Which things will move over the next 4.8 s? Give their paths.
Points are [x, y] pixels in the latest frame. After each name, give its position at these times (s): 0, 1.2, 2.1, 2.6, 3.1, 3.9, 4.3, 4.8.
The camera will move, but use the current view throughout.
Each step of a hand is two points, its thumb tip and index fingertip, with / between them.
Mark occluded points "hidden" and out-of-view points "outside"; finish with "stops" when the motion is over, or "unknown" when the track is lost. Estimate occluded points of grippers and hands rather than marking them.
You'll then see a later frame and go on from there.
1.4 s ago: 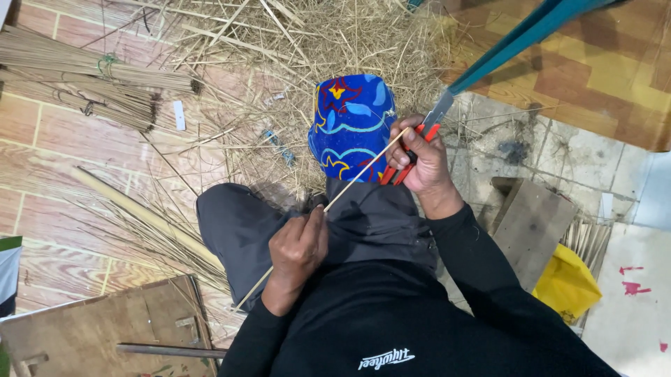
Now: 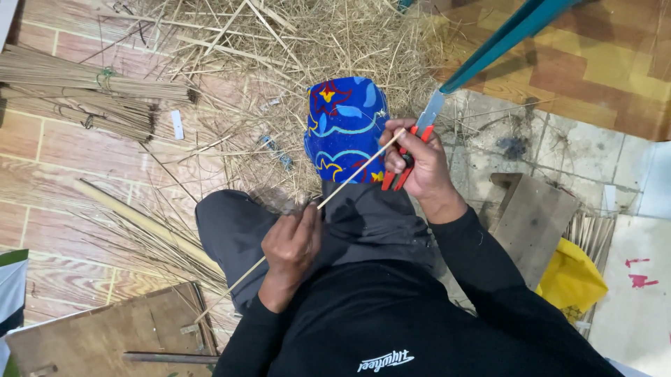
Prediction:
thin bamboo strip: [318, 207] [262, 210] [320, 147] [330, 179] [331, 192] [331, 191] [332, 188] [330, 205]
red utility knife: [413, 141] [424, 136] [450, 158] [392, 160] [365, 154] [358, 152] [358, 151] [360, 163]
left hand: [316, 210]/[314, 204] [325, 177]/[325, 168] [390, 147]/[388, 152] [328, 182]/[333, 185] [329, 193]/[334, 201] [330, 194]/[335, 198] [329, 190]/[333, 194] [341, 161]/[348, 166]
right hand: [398, 133]/[387, 123] [415, 120]/[411, 114] [449, 133]/[451, 135] [366, 166]/[391, 115] [339, 173]/[368, 106] [339, 180]/[362, 104] [338, 177]/[363, 104] [357, 168]/[367, 166]

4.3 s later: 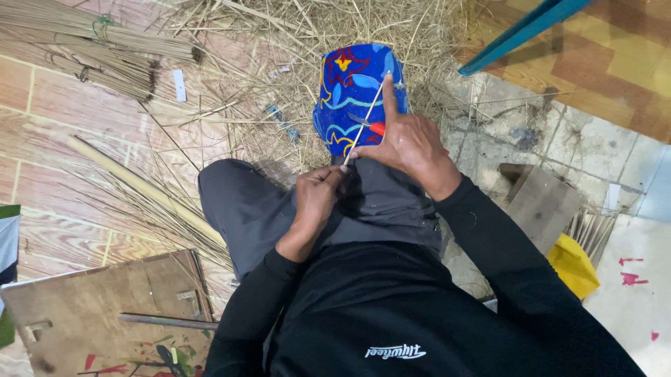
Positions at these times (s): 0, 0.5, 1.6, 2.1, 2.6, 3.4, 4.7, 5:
thin bamboo strip: [345, 165] [341, 183] [335, 184] [332, 197] [331, 196] [329, 214] [328, 199] [334, 182]
red utility knife: [377, 129] [378, 142] [372, 139] [373, 139] [372, 143] [377, 138] [386, 141] [384, 137]
left hand: [341, 167]/[345, 172] [356, 138]/[363, 144] [352, 141]/[359, 148] [349, 155]/[356, 156] [349, 152]/[357, 153] [341, 179]/[347, 179] [348, 151]/[356, 155] [360, 133]/[368, 136]
right hand: [354, 155]/[388, 78] [375, 147]/[385, 146] [369, 147]/[370, 134] [370, 147]/[370, 135] [370, 150]/[369, 136] [372, 145]/[375, 135] [380, 145]/[380, 130] [381, 142]/[377, 127]

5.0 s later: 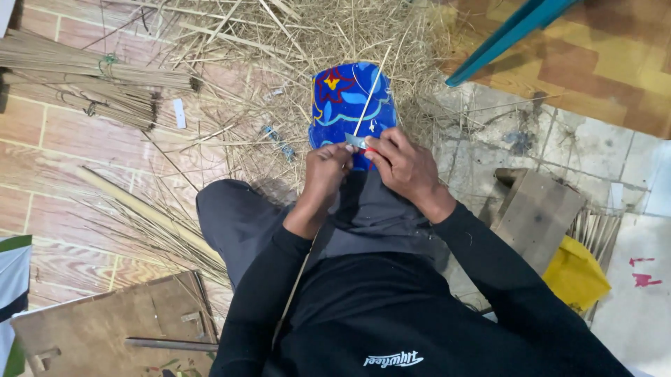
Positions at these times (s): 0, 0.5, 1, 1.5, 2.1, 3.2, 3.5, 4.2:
thin bamboo strip: [327, 196] [318, 226] [294, 263] [314, 210] [321, 196] [284, 262] [289, 256] [284, 269]
red utility knife: [371, 150] [368, 146] [384, 143] [406, 107] [365, 144] [384, 136] [394, 120] [359, 171]
left hand: [348, 147]/[357, 150] [331, 188]/[337, 192] [302, 235]/[309, 234] [329, 164]/[336, 165] [343, 145]/[350, 149] [287, 236]/[295, 235] [293, 225]/[300, 225] [287, 226]/[294, 226]
right hand: [368, 155]/[364, 141] [365, 151]/[363, 140] [376, 142]/[374, 133] [396, 104]/[404, 90] [365, 151]/[358, 137] [364, 138]/[374, 111] [380, 115]/[388, 113] [358, 167]/[353, 161]

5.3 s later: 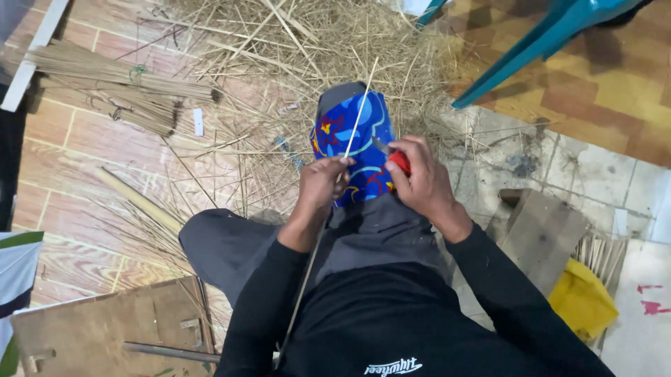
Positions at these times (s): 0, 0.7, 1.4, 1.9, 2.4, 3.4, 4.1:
thin bamboo strip: [327, 213] [334, 206] [325, 217] [311, 259] [313, 231] [328, 224] [313, 278]
red utility knife: [398, 161] [372, 148] [359, 144] [356, 143] [382, 132] [367, 158] [365, 151]
left hand: [345, 159]/[352, 161] [353, 157]/[360, 161] [339, 166]/[346, 168] [323, 215]/[329, 217] [321, 188]/[327, 187] [345, 173]/[350, 175] [324, 234]/[331, 234]
right hand: [388, 163]/[389, 146] [371, 154]/[364, 139] [358, 147]/[351, 138] [355, 147]/[350, 137] [373, 131]/[372, 125] [363, 163]/[359, 151] [364, 160]/[357, 149]

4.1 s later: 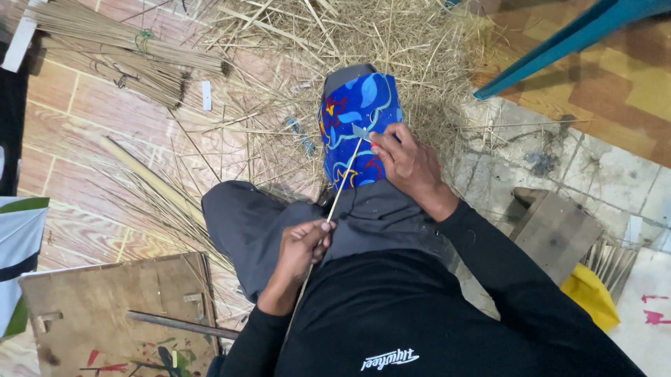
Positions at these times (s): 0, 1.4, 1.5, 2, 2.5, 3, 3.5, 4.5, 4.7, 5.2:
thin bamboo strip: [311, 267] [337, 199] [340, 197] [355, 194] [336, 216] [335, 216] [360, 195] [338, 216] [339, 218] [317, 267]
red utility knife: [376, 141] [408, 148] [411, 160] [404, 164] [386, 157] [382, 155] [417, 170] [386, 155] stops
left hand: [326, 224]/[333, 224] [357, 159]/[356, 154] [360, 160]/[359, 154] [373, 170]/[371, 164] [360, 157]/[363, 161] [357, 164]/[361, 168] [373, 175]/[374, 174] [361, 165]/[363, 169] [358, 175]/[359, 179] [335, 219]/[338, 221]
right hand: [375, 150]/[369, 138] [391, 142]/[390, 131] [402, 136]/[394, 131] [381, 146]/[382, 148] [385, 162]/[378, 147] [382, 161]/[375, 148] [396, 156]/[390, 153] [386, 160]/[380, 149] stops

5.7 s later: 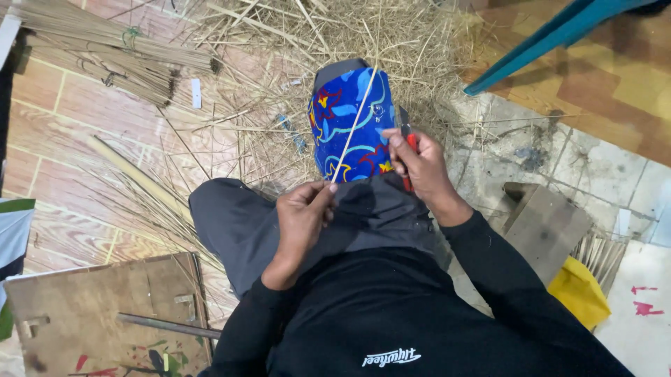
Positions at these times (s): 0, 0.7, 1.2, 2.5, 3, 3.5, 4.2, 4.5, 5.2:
thin bamboo strip: [320, 215] [339, 202] [327, 213] [334, 205] [329, 206] [327, 204] [345, 185] [341, 190] [335, 195]
red utility knife: [409, 149] [401, 138] [375, 149] [383, 153] [401, 130] [368, 157] [396, 147] stops
left hand: [333, 185]/[334, 185] [356, 174]/[357, 175] [353, 156]/[352, 161] [353, 175]/[352, 177] [349, 171]/[350, 171] [346, 158]/[346, 162] [361, 163]/[362, 163] [361, 164]/[362, 160] [355, 158]/[360, 158]
right hand: [394, 135]/[386, 131] [378, 125]/[376, 127] [375, 153]/[367, 142] [359, 147]/[359, 146] [379, 119]/[381, 125] [369, 162]/[367, 155] [372, 135]/[374, 137] [373, 133]/[379, 141] [377, 139]/[376, 140]

